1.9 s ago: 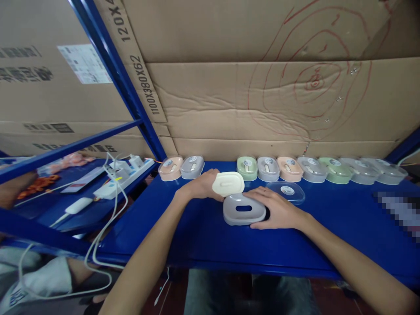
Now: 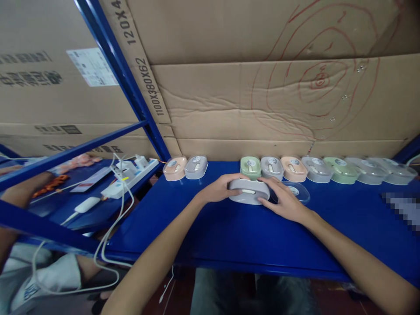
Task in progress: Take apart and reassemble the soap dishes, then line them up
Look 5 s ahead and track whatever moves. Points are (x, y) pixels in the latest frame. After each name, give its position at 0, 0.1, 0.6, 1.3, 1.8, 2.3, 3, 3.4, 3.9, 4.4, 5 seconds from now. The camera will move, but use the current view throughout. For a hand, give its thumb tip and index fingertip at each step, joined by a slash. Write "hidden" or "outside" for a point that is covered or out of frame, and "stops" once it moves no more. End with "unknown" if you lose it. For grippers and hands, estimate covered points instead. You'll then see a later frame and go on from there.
gray soap dish body: (249, 192) (250, 192) (249, 192) (236, 184) (236, 184) (238, 183) (239, 182) (237, 182) (237, 184) (250, 195) (252, 197)
cream soap dish tray: (249, 192) (249, 193) (243, 188) (235, 183) (236, 183) (238, 182) (239, 181) (237, 181) (237, 183) hidden hidden
clear soap dish lid with sticker: (295, 192) (295, 192) (295, 192) (287, 189) (270, 197) (271, 199) (272, 198) (271, 200) (270, 196) (260, 196) (256, 197)
left hand: (245, 192)/(250, 183) (245, 194)/(250, 185) (240, 198)/(245, 190) (231, 186)/(229, 180) (233, 186)/(229, 182) (235, 182)/(231, 178) (237, 180)/(236, 174) (237, 176)/(235, 172) (239, 170)/(234, 176) (252, 174)/(259, 185) (259, 198)/(260, 184)
right hand: (260, 198)/(256, 179) (260, 196)/(256, 185) (260, 197)/(258, 190) (269, 192)/(278, 192) (263, 208)/(258, 194) (265, 211)/(256, 189) (269, 211)/(257, 190) (268, 212)/(256, 189) (263, 208)/(255, 184) (251, 212)/(252, 182) (253, 220)/(250, 183)

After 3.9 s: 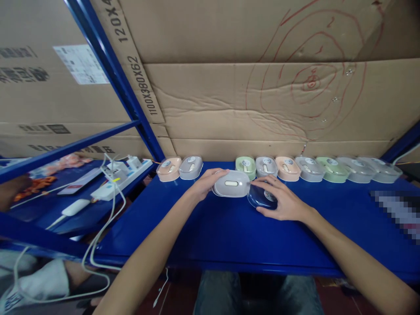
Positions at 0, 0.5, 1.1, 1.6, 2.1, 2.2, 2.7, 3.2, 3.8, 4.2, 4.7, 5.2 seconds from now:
gray soap dish body: (231, 185) (244, 195) (244, 197) (249, 192) (248, 190) (248, 190) (247, 190) (247, 189) (219, 178) (219, 173) (225, 171) (225, 170)
clear soap dish lid with sticker: (262, 196) (252, 197) (248, 197) (249, 194) (248, 193) (248, 193) (248, 193) (247, 192) (219, 175) (219, 170) (225, 166) (225, 165)
left hand: (233, 171)/(229, 176) (245, 174)/(252, 185) (252, 198)/(254, 185) (241, 206)/(250, 182) (242, 206)/(244, 188) (242, 205)/(243, 189) (242, 205)/(243, 188) (240, 202)/(239, 188) (217, 168)/(209, 175) (217, 168)/(207, 186) (223, 175)/(214, 176) (209, 167)/(204, 161)
right hand: (257, 208)/(249, 184) (245, 212)/(245, 183) (247, 220)/(243, 183) (251, 203)/(252, 180) stops

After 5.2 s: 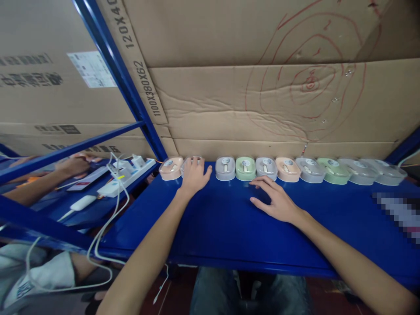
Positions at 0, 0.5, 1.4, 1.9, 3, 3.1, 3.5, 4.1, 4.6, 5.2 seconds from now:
gray soap dish body: (192, 164) (201, 179) (245, 196) (245, 201) (234, 197) (234, 197) (240, 198) (241, 199) (243, 199) (246, 191)
cream soap dish tray: hidden hidden hidden hidden (233, 197) (233, 196) (239, 197) (240, 198) (241, 198) (248, 208)
clear soap dish lid with sticker: (192, 162) (201, 175) (245, 193) (246, 196) (272, 192) (271, 192) (279, 189) stops
left hand: (210, 167)/(205, 161) (209, 169)/(198, 164) (245, 213)/(256, 180) (241, 216)/(248, 178) (229, 214)/(233, 190) (229, 214)/(233, 190) (233, 214)/(240, 191) (235, 215)/(246, 190) (236, 215)/(245, 186) (240, 215)/(239, 172)
right hand: (251, 199)/(247, 186) (250, 199)/(247, 189) (249, 209)/(249, 176) (249, 209)/(246, 183) (278, 204)/(269, 183) (278, 204)/(269, 182) (251, 208)/(248, 180) (246, 215)/(240, 193) (246, 212)/(241, 193) (250, 196)/(248, 187)

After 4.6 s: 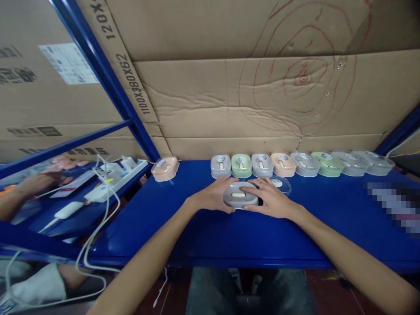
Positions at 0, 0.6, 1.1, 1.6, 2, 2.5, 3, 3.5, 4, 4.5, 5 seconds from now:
gray soap dish body: (240, 196) (243, 188) (244, 196) (239, 213) (238, 214) (238, 214) (238, 213) (246, 191) (243, 187) (241, 191) (240, 194)
cream soap dish tray: (238, 195) (245, 205) (227, 182) (234, 186) (234, 186) (234, 185) (235, 186) (225, 190) (232, 202) (231, 205) (239, 194)
left hand: (234, 213)/(242, 183) (237, 212)/(236, 169) (231, 199)/(235, 185) (232, 189)/(232, 182) (230, 189)/(231, 182) (227, 187)/(230, 181) (222, 187)/(227, 182) (228, 192)/(232, 186) (224, 180)/(231, 183) (242, 192)/(242, 179) (239, 209)/(243, 182)
right hand: (243, 209)/(238, 191) (247, 193)/(244, 183) (252, 204)/(248, 188) (247, 231)/(242, 204) (247, 233)/(239, 200) (246, 233)/(234, 196) (246, 231)/(232, 190) (251, 206)/(250, 177) (249, 202)/(244, 183) (247, 205)/(240, 191) (246, 207)/(237, 187)

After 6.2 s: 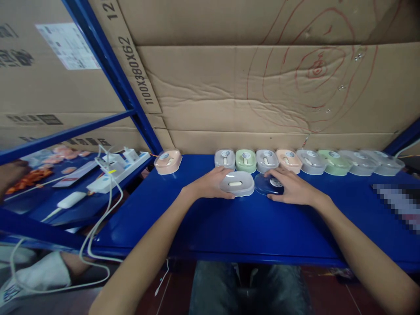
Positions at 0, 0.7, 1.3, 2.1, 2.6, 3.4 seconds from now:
gray soap dish body: (237, 184) (251, 192) (251, 191) (252, 191) (252, 191) (207, 184)
clear soap dish lid with sticker: (270, 185) (256, 186) (254, 188) (254, 188) (255, 187) (208, 180)
left hand: (235, 200)/(238, 176) (251, 210)/(243, 158) (253, 209)/(247, 161) (252, 208)/(254, 174) (252, 207)/(256, 177) (203, 196)/(201, 177)
right hand: (268, 196)/(265, 179) (252, 197)/(249, 176) (249, 201)/(245, 180) (248, 201)/(244, 181) (250, 199)/(246, 180) (257, 185)/(248, 180)

